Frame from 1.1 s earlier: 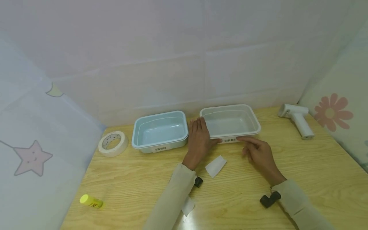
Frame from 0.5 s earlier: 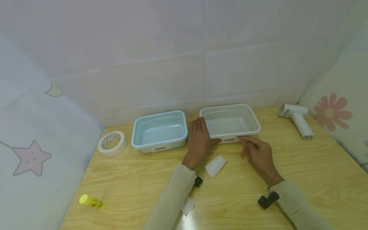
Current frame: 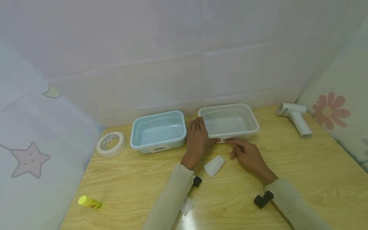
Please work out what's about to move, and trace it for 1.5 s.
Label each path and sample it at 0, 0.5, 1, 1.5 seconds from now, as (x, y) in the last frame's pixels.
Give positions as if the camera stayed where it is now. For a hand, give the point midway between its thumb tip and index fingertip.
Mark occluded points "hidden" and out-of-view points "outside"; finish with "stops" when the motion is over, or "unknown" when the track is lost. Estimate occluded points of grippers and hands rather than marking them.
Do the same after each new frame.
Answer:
right hand: (225, 144) (219, 146) (235, 144) (246, 140)

